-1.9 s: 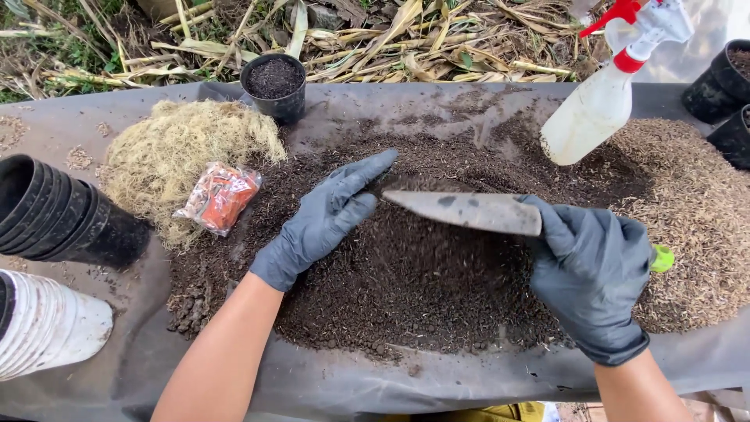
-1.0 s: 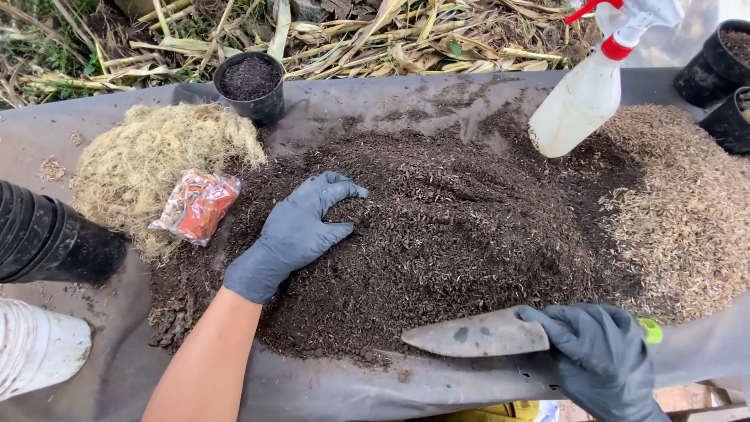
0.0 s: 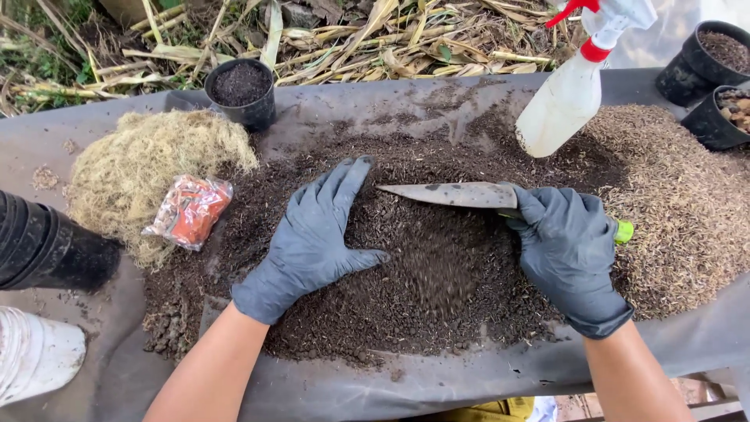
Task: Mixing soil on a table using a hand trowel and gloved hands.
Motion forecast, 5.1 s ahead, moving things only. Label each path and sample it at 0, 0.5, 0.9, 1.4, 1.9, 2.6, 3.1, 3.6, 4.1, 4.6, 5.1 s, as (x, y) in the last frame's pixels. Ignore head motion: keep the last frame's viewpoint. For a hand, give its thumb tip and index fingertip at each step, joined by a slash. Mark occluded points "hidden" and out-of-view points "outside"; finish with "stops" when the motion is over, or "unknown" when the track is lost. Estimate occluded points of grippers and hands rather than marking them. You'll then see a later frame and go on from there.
metal hand trowel with green handle: (480, 196) (539, 172) (537, 177) (534, 175) (537, 176) (539, 176) (536, 178) (535, 179) (532, 179) (534, 181) (521, 198)
pile of dark potting soil: (416, 252) (411, 251) (404, 254) (409, 254) (406, 255) (408, 253) (407, 253) (403, 257) (402, 259) (403, 258) (393, 261)
left hand: (389, 264)/(365, 160) (369, 233)/(376, 193) (389, 152)/(406, 148) (413, 214)/(423, 165) (404, 138)/(414, 105) (411, 190)/(434, 179) (390, 231)/(397, 195) (385, 208)/(404, 183) (384, 203)/(406, 173) (372, 206)/(400, 177) (357, 173)/(356, 142)
right hand: (515, 207)/(530, 196) (550, 195)/(565, 172) (554, 199)/(569, 176) (554, 198)/(565, 176) (554, 198)/(568, 176) (556, 200)/(569, 177) (555, 205)/(566, 180) (552, 203)/(566, 179) (549, 204)/(563, 179) (550, 206)/(565, 182) (539, 213)/(550, 192)

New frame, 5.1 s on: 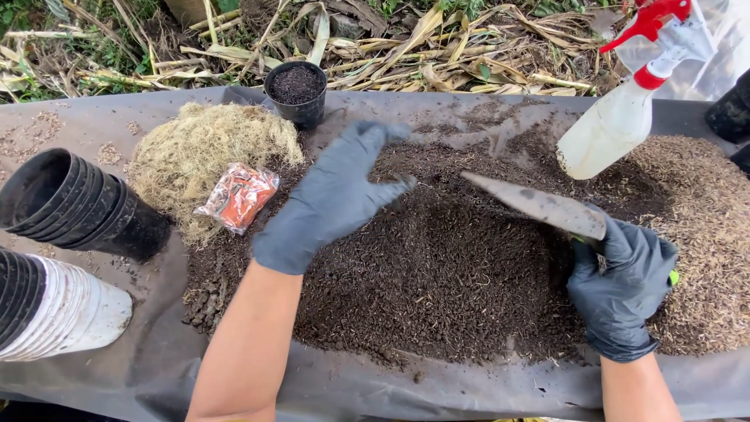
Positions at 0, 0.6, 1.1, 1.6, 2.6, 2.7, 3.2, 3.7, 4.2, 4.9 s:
metal hand trowel with green handle: (562, 213) (508, 235) (556, 212) (556, 217) (548, 231) (541, 244) (506, 246) (505, 271) (459, 347) (463, 258)
pile of dark potting soil: (436, 258) (405, 259) (429, 253) (432, 256) (435, 253) (435, 254) (430, 264) (435, 243) (441, 245) (434, 233)
left hand: (411, 171)/(412, 142) (315, 142)/(304, 95) (337, 189)/(332, 168) (394, 157)/(407, 141) (388, 253)/(382, 209) (378, 244)/(379, 214) (364, 227)/(370, 191) (348, 213)/(361, 194) (327, 199)/(340, 172) (325, 198)/(346, 176)
right hand: (580, 230)/(594, 210) (554, 251)/(552, 227) (573, 231)/(590, 208) (569, 233)/(585, 212) (583, 245)/(578, 213) (576, 255)/(579, 231) (519, 241)/(562, 243) (538, 272)/(570, 273) (489, 358)/(492, 330) (500, 261)/(506, 228)

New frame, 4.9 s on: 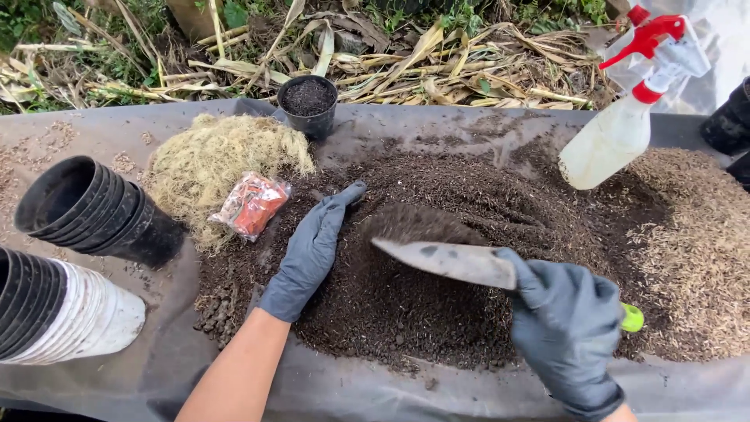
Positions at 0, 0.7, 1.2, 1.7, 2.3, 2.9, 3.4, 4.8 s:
metal hand trowel with green handle: (475, 265) (476, 327) (474, 281) (403, 281) (574, 292) (581, 191) (577, 196) (563, 199)
pile of dark potting soil: (445, 240) (452, 255) (453, 245) (451, 251) (449, 257) (454, 262) (449, 261) (451, 270)
left hand: (342, 205)/(361, 185) (344, 209)/(365, 185) (316, 203)/(334, 164) (292, 193)/(335, 172) (402, 253)/(398, 197) (463, 224)/(458, 164) (409, 197)/(422, 174) (464, 256)/(482, 197)
right hand: (510, 268)/(517, 235) (551, 329)/(506, 297) (488, 280)/(492, 263) (445, 288)/(447, 267) (597, 313)/(604, 284) (593, 215)/(609, 193) (593, 216)/(603, 207) (576, 222)/(589, 210)

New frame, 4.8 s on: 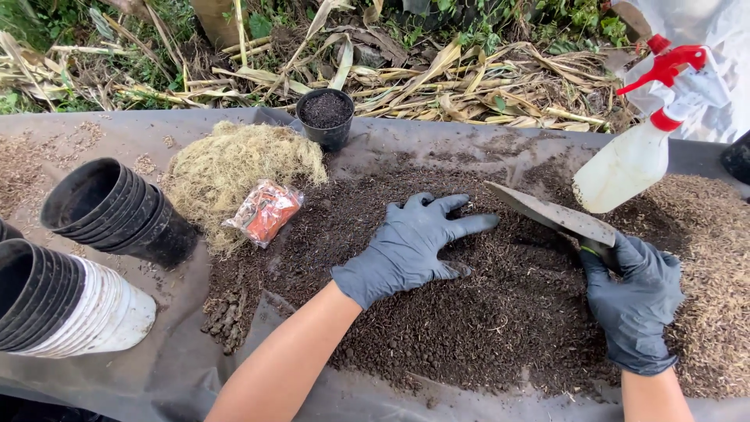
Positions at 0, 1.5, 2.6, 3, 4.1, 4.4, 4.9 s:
metal hand trowel with green handle: (574, 222) (571, 225) (506, 228) (469, 225) (503, 251) (560, 244) (594, 205)
pile of dark potting soil: (457, 287) (458, 282) (441, 286) (432, 283) (451, 287) (455, 284) (452, 279)
left hand: (471, 274)/(491, 216) (421, 236)/(435, 226) (405, 218)/(405, 198) (398, 221)/(396, 205) (376, 212)/(399, 180) (382, 221)/(393, 189) (417, 245)/(439, 229)
right hand: (587, 245)/(600, 234) (585, 247)/(596, 234) (531, 259)/(529, 226) (506, 253)/(502, 235) (570, 264)/(530, 222) (607, 246)/(580, 223) (608, 218)/(625, 212)

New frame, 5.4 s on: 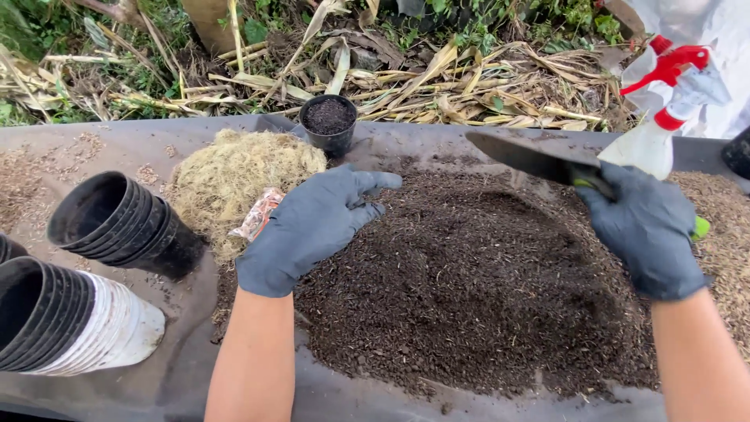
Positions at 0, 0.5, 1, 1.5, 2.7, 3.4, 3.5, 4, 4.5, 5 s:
metal hand trowel with green handle: (557, 168) (452, 169) (468, 176) (566, 241) (561, 287) (530, 416) (521, 420) (488, 375) (500, 290) (399, 344)
left hand: (376, 214)/(402, 184) (372, 209)/(384, 174) (361, 202)/(370, 182) (401, 245)/(422, 214) (387, 240)/(409, 220) (391, 227)/(397, 202) (390, 227)/(395, 198) (388, 232)/(393, 197) (361, 219)/(368, 176) (356, 220)/(363, 175)
right hand: (576, 175)/(586, 175) (461, 177)/(480, 185) (502, 186)/(499, 182) (610, 247)/(592, 223) (590, 310)/(591, 284) (609, 388)/(583, 377) (597, 399)/(576, 380) (553, 376)/(517, 351) (528, 322)/(531, 292) (459, 356)/(433, 329)

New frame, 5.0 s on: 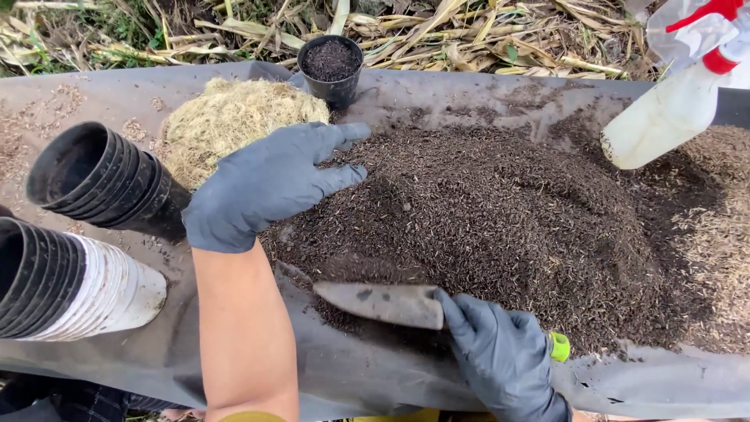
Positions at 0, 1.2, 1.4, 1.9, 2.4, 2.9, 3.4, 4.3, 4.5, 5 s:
metal hand trowel with green handle: (408, 306) (631, 181) (635, 192) (612, 144) (612, 158) (594, 144) (689, 226) (608, 131) (570, 172) (604, 212)
pile of dark potting soil: (475, 234) (463, 239) (468, 240) (474, 247) (463, 242) (463, 244) (465, 239) (462, 248) (467, 247) (483, 247)
left hand: (364, 174)/(371, 124) (404, 200)/(403, 146) (422, 229)/(399, 135) (451, 183)/(465, 111) (402, 156)/(401, 83) (402, 187)/(404, 113) (389, 192)/(383, 124) (391, 197)/(387, 129) (407, 203)/(408, 143) (435, 235)/(462, 160)
right hand: (469, 317)/(444, 291) (637, 216)/(667, 201) (646, 214)/(665, 197) (629, 177)/(644, 153) (632, 179)/(629, 198) (612, 191)/(635, 171) (696, 268)/(717, 254) (629, 181)/(641, 154) (600, 184)/(612, 162) (657, 224)/(635, 197)

